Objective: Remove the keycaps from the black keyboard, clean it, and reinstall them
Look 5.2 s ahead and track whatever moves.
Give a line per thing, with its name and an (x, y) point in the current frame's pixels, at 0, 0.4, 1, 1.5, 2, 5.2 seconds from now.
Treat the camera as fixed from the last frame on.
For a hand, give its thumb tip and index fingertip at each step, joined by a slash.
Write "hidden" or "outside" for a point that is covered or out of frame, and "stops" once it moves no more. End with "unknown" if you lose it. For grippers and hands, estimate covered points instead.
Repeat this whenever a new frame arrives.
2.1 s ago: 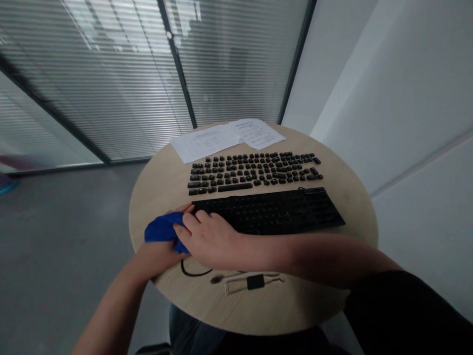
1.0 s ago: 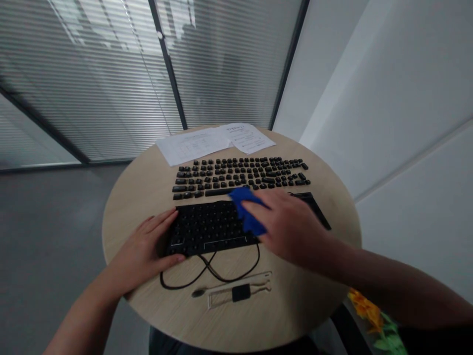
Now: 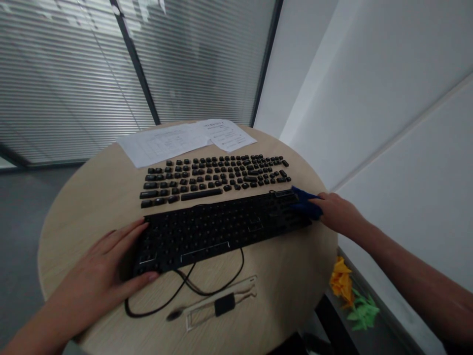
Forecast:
blue cleaning cloth: (307, 204) (191, 232) (212, 233) (307, 211) (113, 264) (337, 241)
black keyboard: (228, 227) (228, 227) (228, 227) (228, 227) (228, 227) (239, 232)
left hand: (153, 269)/(148, 222) (151, 279)/(138, 222) (149, 269)/(137, 218) (147, 269)/(137, 218) (143, 271)/(138, 231) (93, 271)/(102, 267)
right hand: (323, 211)/(308, 202) (208, 249)/(187, 229) (230, 233)/(221, 227) (319, 213)/(309, 201) (129, 260)/(130, 247) (330, 227)/(318, 218)

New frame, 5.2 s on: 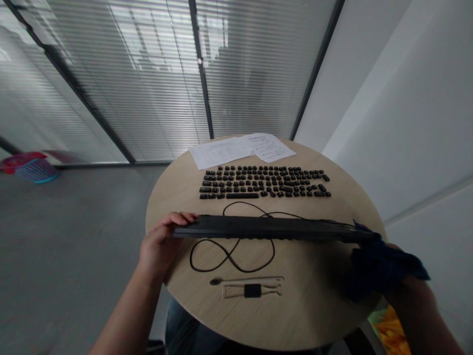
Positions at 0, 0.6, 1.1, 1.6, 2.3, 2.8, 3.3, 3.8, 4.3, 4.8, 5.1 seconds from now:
blue cleaning cloth: (383, 266) (388, 271) (391, 275) (231, 241) (252, 233) (257, 235) (230, 228) (315, 228) (323, 232) (343, 239) (336, 245)
black keyboard: (272, 228) (272, 239) (267, 243) (267, 238) stops
left hand: (179, 226)/(183, 226) (193, 236)/(198, 237) (202, 255)/(205, 227) (201, 277)/(206, 214) (201, 263)/(203, 213) (201, 258)/(204, 214) (198, 250)/(201, 210) (201, 247)/(203, 210) (197, 250)/(200, 211) stops

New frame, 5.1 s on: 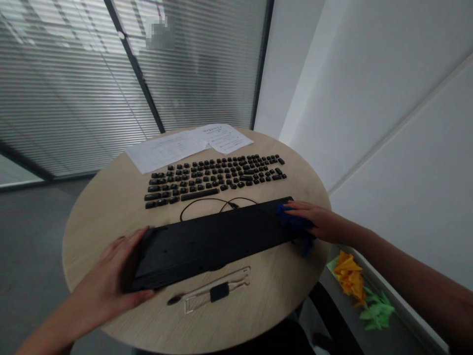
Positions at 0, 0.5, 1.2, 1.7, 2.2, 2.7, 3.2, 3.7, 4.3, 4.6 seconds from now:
blue cleaning cloth: (294, 224) (295, 240) (328, 204) (329, 197) (277, 280) (278, 283) (277, 271) (274, 283) (284, 279) (284, 279)
left hand: (149, 280)/(146, 229) (150, 277)/(145, 228) (149, 277)/(146, 231) (152, 282)/(153, 234) (173, 291)/(179, 256) (158, 294)/(168, 259) (160, 290)/(168, 254) (160, 289)/(170, 251) (144, 295)/(157, 249) (143, 290)/(162, 244)
right hand: (307, 225)/(284, 214) (304, 236)/(285, 228) (333, 193)/(325, 188) (336, 197)/(327, 187) (280, 283)/(261, 273) (295, 290)/(275, 280) (285, 283)/(280, 264) (285, 301)/(268, 284) (321, 231)/(308, 214) (310, 225)/(296, 219)

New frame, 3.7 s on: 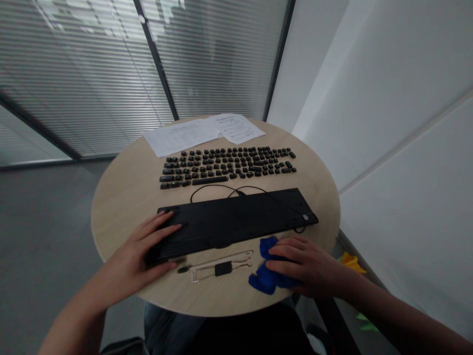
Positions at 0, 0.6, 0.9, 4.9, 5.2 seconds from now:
black keyboard: (235, 221) (235, 221) (233, 220) (244, 205) (246, 206)
left hand: (170, 258)/(181, 227) (157, 262)/(169, 224) (156, 258)/(173, 221) (166, 218)/(178, 197) (181, 233)/(192, 206)
right hand: (283, 284)/(268, 266) (325, 225)/(314, 207) (315, 218)/(301, 212) (298, 189)/(289, 188) (296, 184)/(291, 191)

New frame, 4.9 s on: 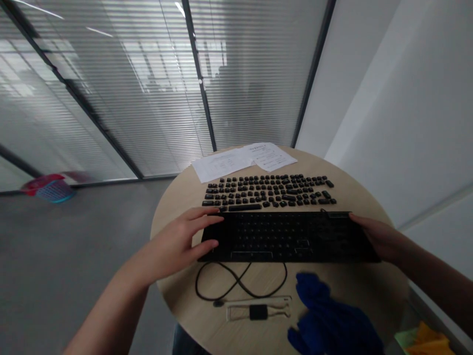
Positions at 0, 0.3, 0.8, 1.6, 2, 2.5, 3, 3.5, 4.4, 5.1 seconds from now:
blue cleaning cloth: (331, 320) (331, 320) (331, 320) (319, 306) (326, 289) stops
small black keycap: (222, 180) (222, 180) (222, 180) (222, 180) (222, 180) (221, 180) (222, 181) (207, 218) stops
left hand: (214, 241)/(224, 222) (222, 256)/(232, 230) (230, 279)/(246, 244) (242, 265)/(256, 244) (241, 268)/(255, 245) (217, 179)/(219, 178) (222, 182)/(225, 181) (204, 219)/(205, 220) (209, 222)/(210, 222) (207, 223)/(210, 223)
right hand: (344, 221)/(331, 220) (340, 216)/(335, 223) (336, 211)/(336, 222) (347, 305)/(317, 298) (324, 257)/(310, 240) (351, 191)/(348, 188) unknown

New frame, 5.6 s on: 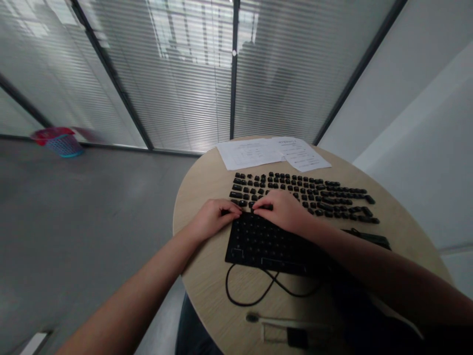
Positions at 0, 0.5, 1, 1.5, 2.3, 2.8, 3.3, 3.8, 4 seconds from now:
small black keycap: (263, 177) (263, 177) (263, 177) (263, 177) (263, 177) (262, 174) (265, 168) (280, 234) (280, 235)
small black keycap: (271, 175) (271, 175) (271, 175) (271, 173) (270, 171) (268, 172) (271, 168) (284, 230) (284, 232)
left hand: (238, 215)/(241, 218) (238, 216)/(241, 220) (236, 217)/(240, 215) (235, 217)/(240, 214) (235, 216)/(239, 215) (236, 217)/(240, 215) (234, 206)/(236, 202) (276, 243)/(280, 233) (279, 242)/(280, 236)
right hand: (256, 211)/(251, 211) (254, 216)/(249, 216) (254, 212)/(254, 214) (273, 172)/(271, 171) (271, 173)/(268, 170) (265, 176)/(261, 174) (266, 169)/(260, 164) (282, 240)/(280, 228) (280, 241)/(279, 232)

